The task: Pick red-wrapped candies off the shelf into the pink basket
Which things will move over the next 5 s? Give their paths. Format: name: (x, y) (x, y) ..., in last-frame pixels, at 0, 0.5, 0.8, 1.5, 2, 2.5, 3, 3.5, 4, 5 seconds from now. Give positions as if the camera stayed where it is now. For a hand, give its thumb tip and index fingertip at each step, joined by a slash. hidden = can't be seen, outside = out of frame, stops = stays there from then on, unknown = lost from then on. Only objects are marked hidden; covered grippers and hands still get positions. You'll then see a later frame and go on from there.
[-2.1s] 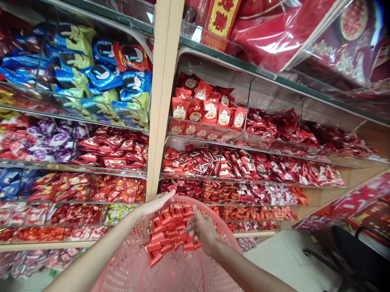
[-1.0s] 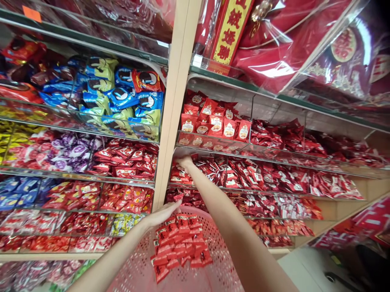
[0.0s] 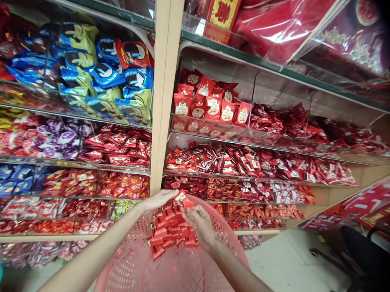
pink plastic basket: (174, 249) (171, 255) (171, 256) (172, 258) (173, 258) (173, 258) (174, 254) (174, 252) (175, 247) hidden
small red-wrapped candy: (184, 202) (181, 208) (180, 211) (176, 212) (177, 211) (175, 211) (173, 207) hidden hidden hidden
right hand: (189, 209)/(193, 213) (187, 212)/(188, 220) (185, 215)/(189, 223) (183, 219)/(183, 229) (179, 216)/(181, 207) (177, 218)/(177, 205) (174, 209)/(175, 203) (168, 206)/(172, 198) (184, 172)/(184, 177) (182, 155)/(178, 152)

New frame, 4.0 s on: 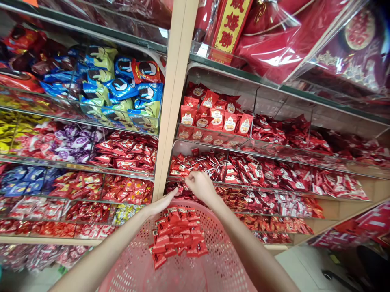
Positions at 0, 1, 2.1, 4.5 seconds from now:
pink plastic basket: (177, 256) hidden (176, 266) (176, 270)
right hand: (187, 179)/(187, 184) (185, 162)/(182, 158) (197, 204)/(195, 208) unknown

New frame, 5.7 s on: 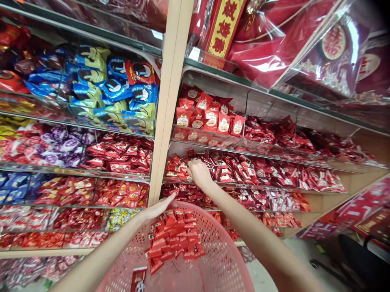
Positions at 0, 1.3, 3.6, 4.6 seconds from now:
dark red and white candy packet: hidden (186, 183) (143, 273) (143, 271)
right hand: (189, 167)/(190, 168) (198, 185)/(197, 189) (186, 188)/(185, 195) (203, 170)/(203, 173)

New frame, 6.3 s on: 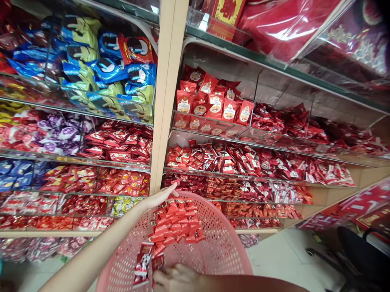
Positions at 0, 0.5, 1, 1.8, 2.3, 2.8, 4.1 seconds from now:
pink plastic basket: hidden (173, 249) (173, 249) (174, 241) (178, 234) (178, 231) (173, 245)
dark red and white candy packet: hidden (144, 260) (143, 259) (143, 256) (143, 251) (143, 249) (144, 258)
right hand: outside/(160, 291) (158, 259)/(163, 248) (157, 277)/(166, 260) (162, 234)/(175, 228) (194, 140)/(190, 138) (197, 140)/(194, 139) (186, 211)/(185, 214)

